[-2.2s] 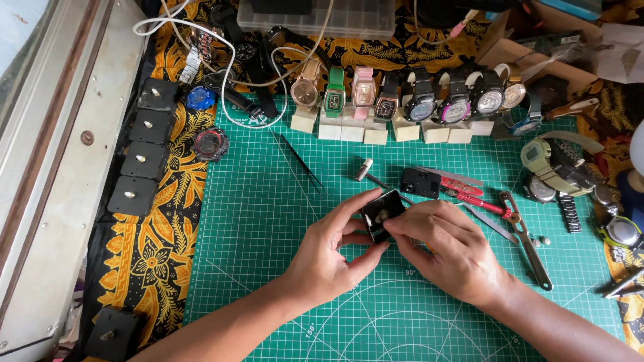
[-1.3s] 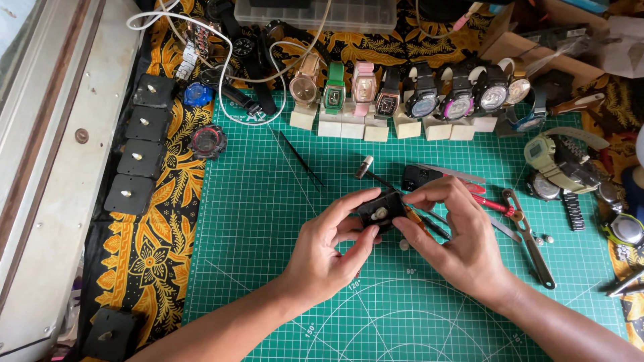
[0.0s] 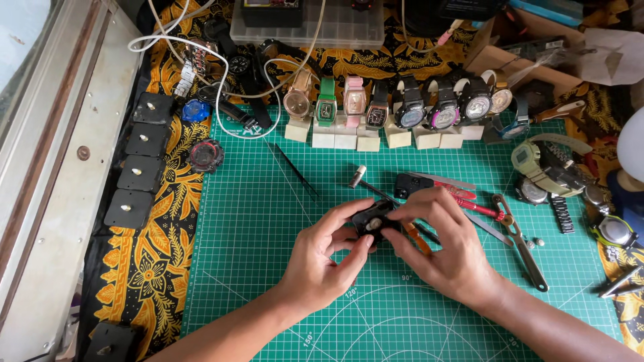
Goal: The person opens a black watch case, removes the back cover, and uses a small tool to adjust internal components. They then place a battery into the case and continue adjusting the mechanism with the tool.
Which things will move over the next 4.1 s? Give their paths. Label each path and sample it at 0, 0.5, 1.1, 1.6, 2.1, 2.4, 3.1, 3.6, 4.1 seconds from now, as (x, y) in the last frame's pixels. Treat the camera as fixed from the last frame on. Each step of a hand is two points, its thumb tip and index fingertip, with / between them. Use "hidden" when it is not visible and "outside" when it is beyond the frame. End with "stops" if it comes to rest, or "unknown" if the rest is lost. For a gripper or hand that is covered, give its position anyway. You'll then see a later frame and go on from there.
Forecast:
black square clock movement case: (374, 222) (362, 208) (347, 199) (350, 201) (358, 207) (361, 208) (363, 211) (369, 219) (371, 223)
tiny white gear: hidden (388, 221) (387, 220) (387, 219) (400, 208) (396, 202) (393, 202) (392, 212) (391, 216)
left hand: (372, 242)/(373, 202) (360, 230)/(356, 189) (344, 219)/(337, 178) (347, 223)/(342, 182) (356, 228)/(353, 189) (359, 231)/(355, 189) (362, 235)/(357, 191) (372, 249)/(362, 206) (376, 254)/(364, 211)
right hand: (388, 235)/(394, 214) (410, 217)/(408, 210) (389, 229)/(385, 223) (400, 222)/(396, 215) (417, 210)/(401, 207) (416, 212)/(396, 194) (405, 216)/(398, 203) (399, 220)/(401, 210) (397, 225)/(402, 222)

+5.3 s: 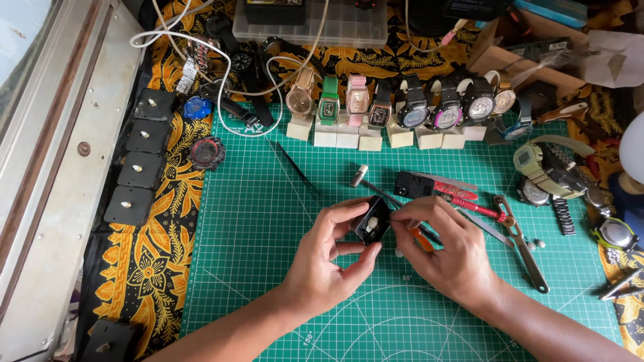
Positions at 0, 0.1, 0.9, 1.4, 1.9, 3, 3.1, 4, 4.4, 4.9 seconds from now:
right hand: (397, 226)/(396, 218) (396, 227)/(394, 218) (391, 232)/(395, 220) (392, 229)/(396, 222) (385, 232)/(393, 223) (399, 222)/(405, 220) (398, 222)/(406, 221) (394, 224)/(392, 213) (399, 221)/(399, 213) (408, 219)/(408, 212)

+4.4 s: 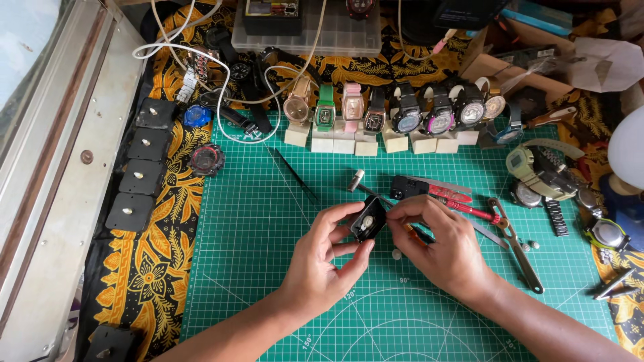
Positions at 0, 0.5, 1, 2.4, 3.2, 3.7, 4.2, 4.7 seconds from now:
black square clock movement case: (368, 220) (368, 220) (369, 220) (369, 224) (364, 218) (360, 213) (333, 192) (330, 190)
left hand: (371, 251)/(363, 208) (371, 250)/(362, 208) (370, 250)/(362, 207) (374, 255)/(364, 213) (368, 246)/(357, 206) (363, 241)/(351, 199) (348, 225)/(320, 181) (343, 221)/(318, 176)
right hand: (395, 224)/(394, 216) (403, 222)/(403, 215) (401, 222)/(396, 203) (390, 223)/(397, 213) (390, 226)/(387, 207) (401, 222)/(394, 206) (385, 232)/(384, 219) (402, 216)/(398, 201)

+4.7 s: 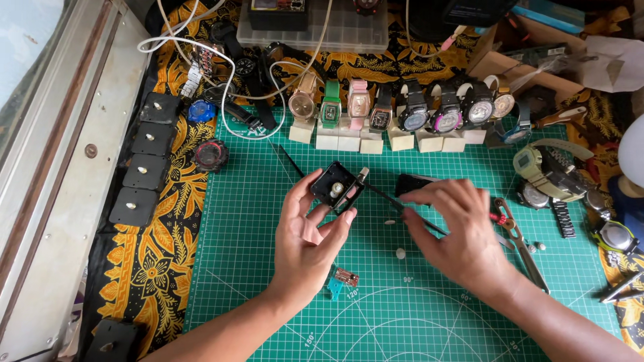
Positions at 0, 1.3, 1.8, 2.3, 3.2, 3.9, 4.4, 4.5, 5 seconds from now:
black square clock movement case: (336, 188) (330, 192) (332, 195) (332, 192) (336, 190) (360, 199) (366, 202) (367, 203) (372, 207)
teal circuit board with copper coil: (342, 282) (342, 282) (342, 282) (342, 282) (393, 224) (412, 209) (416, 205) (418, 202) (431, 197)
black plastic back cover: (412, 186) (424, 180) stops
left hand: (348, 220)/(324, 174) (321, 214)/(323, 176) (318, 212)/(326, 177) (324, 211)/(321, 176) (336, 215)/(324, 172) (363, 230)/(347, 180) (370, 238)/(353, 184) (371, 239)/(356, 185) (375, 243)/(360, 187)
right hand: (408, 215)/(404, 200) (430, 196)/(427, 170) (472, 214)/(474, 211) (458, 204)/(458, 191) (399, 238)/(392, 215) (417, 223)/(411, 197) (408, 231)/(421, 190) (410, 231)/(425, 186) (435, 213)/(440, 168)

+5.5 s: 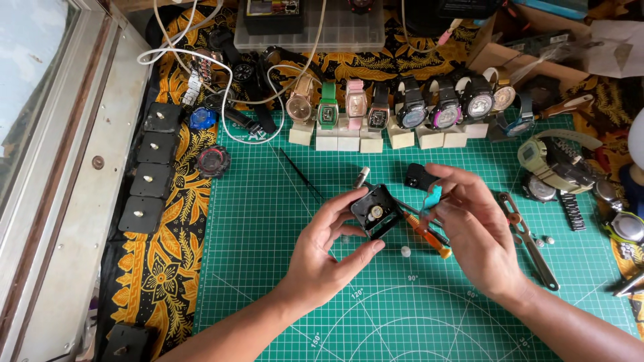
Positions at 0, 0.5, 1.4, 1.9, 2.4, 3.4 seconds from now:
black square clock movement case: (376, 211) (380, 215) (384, 220) (384, 225) (388, 226) (390, 228)
teal circuit board with copper coil: (431, 201) (427, 194) (400, 207) (394, 214) (395, 215) (401, 207)
left hand: (380, 246)/(367, 192) (382, 251)/(370, 196) (385, 254)/(375, 198) (387, 257)/(379, 199) (387, 260)/(383, 201) (388, 260)/(384, 205)
right hand: (447, 206)/(435, 184) (434, 206)/(429, 176) (408, 227)/(407, 184) (403, 232)/(398, 188) (405, 232)/(398, 190) (413, 217)/(395, 193)

